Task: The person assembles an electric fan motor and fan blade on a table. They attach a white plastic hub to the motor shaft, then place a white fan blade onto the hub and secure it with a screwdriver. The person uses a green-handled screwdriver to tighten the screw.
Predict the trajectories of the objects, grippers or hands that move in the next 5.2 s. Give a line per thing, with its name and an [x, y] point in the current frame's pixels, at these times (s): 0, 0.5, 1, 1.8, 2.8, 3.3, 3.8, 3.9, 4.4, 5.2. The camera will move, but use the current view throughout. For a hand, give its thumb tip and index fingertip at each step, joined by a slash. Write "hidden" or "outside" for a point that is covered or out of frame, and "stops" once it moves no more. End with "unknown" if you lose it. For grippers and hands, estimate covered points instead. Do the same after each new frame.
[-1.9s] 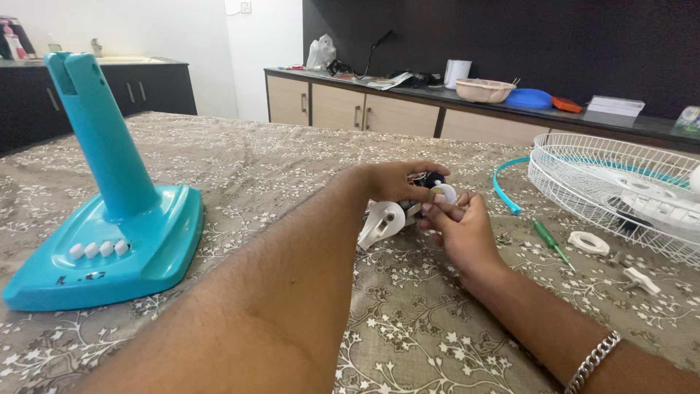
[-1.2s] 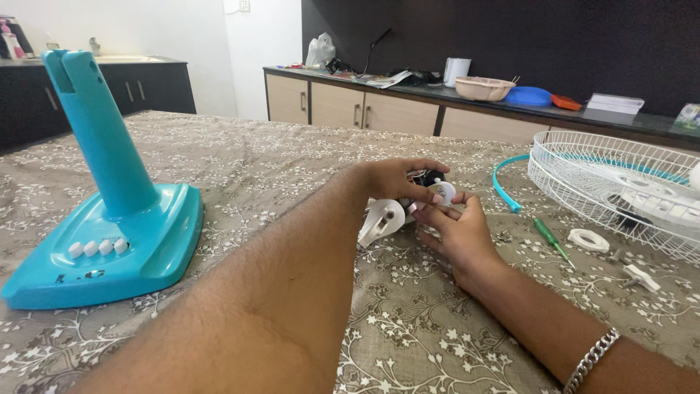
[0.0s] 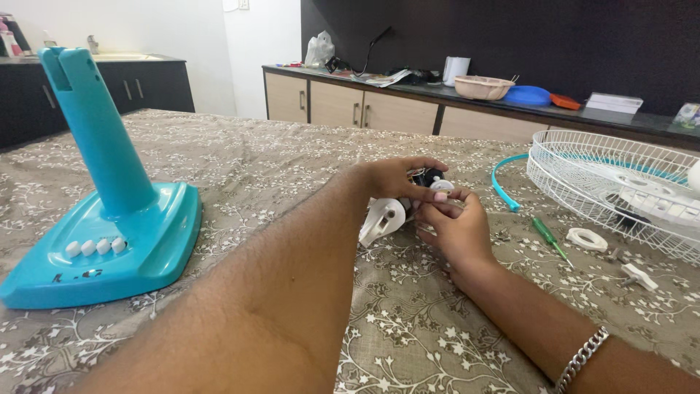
flat metal link arm: [452, 202] [467, 224] [435, 200] [414, 215] [412, 212] [411, 211] [413, 207] stops
left hand: [440, 199]/[446, 170] [444, 182]/[444, 171] [443, 180]/[445, 170] [438, 199]/[445, 171] [435, 200]/[445, 171] [437, 198]/[446, 169] [438, 196]/[447, 170] stops
right hand: [426, 204]/[442, 196] [476, 191]/[461, 196] [441, 198]/[440, 195] [424, 210]/[436, 208] [430, 205]/[449, 199] [429, 205]/[449, 199] [427, 204]/[444, 204] [427, 204]/[442, 204] [430, 207]/[443, 206] [518, 229]/[515, 221]

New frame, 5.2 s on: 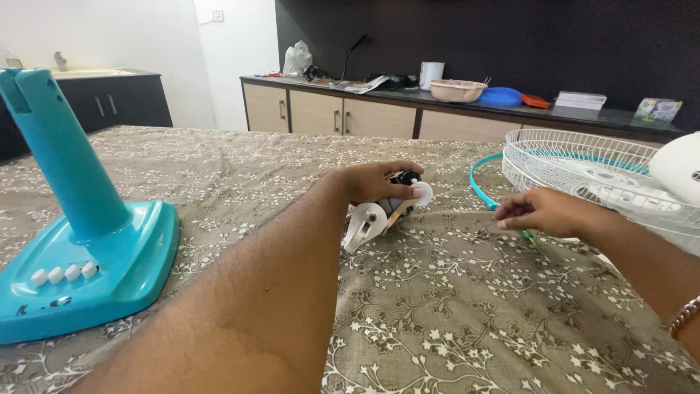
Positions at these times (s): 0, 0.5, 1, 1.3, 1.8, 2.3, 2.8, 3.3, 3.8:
small metal screw: hidden hidden [480, 200] [442, 198] hidden hidden hidden hidden [427, 192]
left hand: [420, 194]/[422, 173] [420, 196]/[422, 173] [423, 195]/[425, 172] [422, 194]/[423, 173] [421, 197]/[427, 174] [421, 198]/[427, 174] [413, 207]/[426, 174] stops
right hand: [498, 226]/[496, 219] [501, 242]/[506, 241] [486, 203]/[485, 203] [452, 199]/[446, 198] [411, 213]/[406, 219] [406, 214]/[400, 220] [405, 212]/[399, 216] [421, 227]/[417, 225] [438, 192]/[431, 191]

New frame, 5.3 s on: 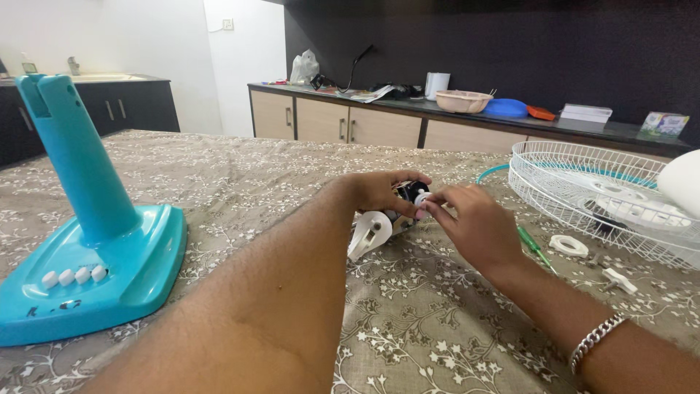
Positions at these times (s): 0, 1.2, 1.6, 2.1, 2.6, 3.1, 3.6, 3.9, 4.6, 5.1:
green-handled screwdriver: [535, 248] [535, 248] [535, 248] [518, 213] [457, 198] [453, 205] [452, 207] [450, 206] [439, 197] [438, 201]
right hand: [427, 207]/[435, 203] [427, 205]/[437, 204] [488, 205]/[503, 205] [511, 217]/[512, 215] [451, 204]/[459, 192] [448, 211]/[457, 199] [447, 212]/[453, 199] [441, 214]/[449, 200] [442, 211]/[439, 183] [441, 213]/[437, 190]

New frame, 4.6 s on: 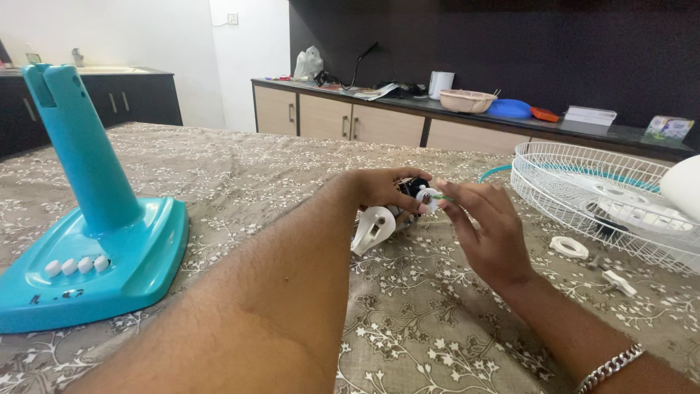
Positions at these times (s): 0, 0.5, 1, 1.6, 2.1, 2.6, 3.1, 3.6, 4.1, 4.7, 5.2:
right hand: [444, 211]/[441, 183] [443, 213]/[440, 189] [441, 213]/[439, 183] [441, 212]/[435, 180] [443, 205]/[438, 181] [437, 207]/[425, 179] [439, 207]/[440, 177] [440, 213]/[436, 185] [436, 213]/[430, 188] [438, 211]/[428, 192] [427, 213]/[434, 201]

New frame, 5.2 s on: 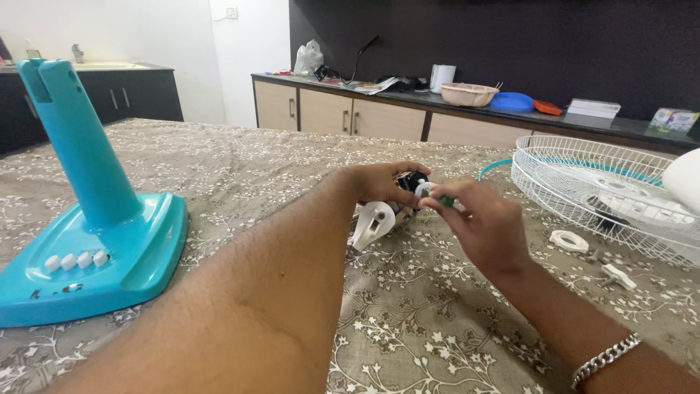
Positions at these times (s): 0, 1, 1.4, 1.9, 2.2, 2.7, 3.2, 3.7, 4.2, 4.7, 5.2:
fan motor with white plastic bracket: [401, 199] [401, 201] [401, 203] [399, 201] [400, 202] [400, 203] [401, 205] [401, 204] [407, 215] stops
green-handled screwdriver: [443, 199] [447, 199] [447, 188] [524, 205] [524, 232] [537, 243] stops
left hand: [421, 209]/[430, 173] [423, 213]/[432, 176] [422, 215]/[429, 179] [424, 213]/[433, 175] [428, 196]/[432, 175] [424, 157]/[430, 177] [423, 158]/[431, 177] [421, 158]/[428, 177] [402, 189]/[376, 165] [408, 286]/[391, 196] [392, 253]/[353, 243]
right hand: [428, 206]/[435, 195] [437, 205]/[436, 189] [437, 195]/[447, 179] [504, 197]/[511, 187] [501, 227]/[514, 211] [418, 227]/[417, 197] [415, 220]/[412, 200] [414, 218]/[413, 197] [426, 235]/[443, 200] [434, 226]/[445, 192] [440, 204]/[455, 181]

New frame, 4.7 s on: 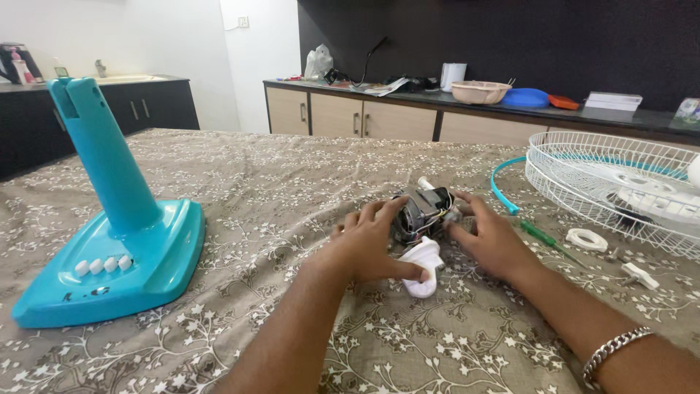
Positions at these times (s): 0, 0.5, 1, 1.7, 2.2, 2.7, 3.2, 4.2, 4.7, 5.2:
left hand: [421, 285]/[402, 196] [404, 253]/[365, 244] [375, 247]/[358, 200] [392, 261]/[378, 218] [383, 242]/[359, 200] [372, 238]/[359, 202] [401, 269]/[382, 233] [399, 250]/[390, 227] [404, 239]/[397, 230] [408, 270]/[387, 193]
right hand: [446, 225]/[456, 190] [451, 203]/[466, 179] [442, 213]/[450, 200] [436, 219]/[448, 202] [445, 208]/[467, 184] [456, 226]/[453, 205] [451, 228]/[452, 230] [451, 230]/[448, 228] [451, 231]/[446, 227] [448, 221]/[448, 240]

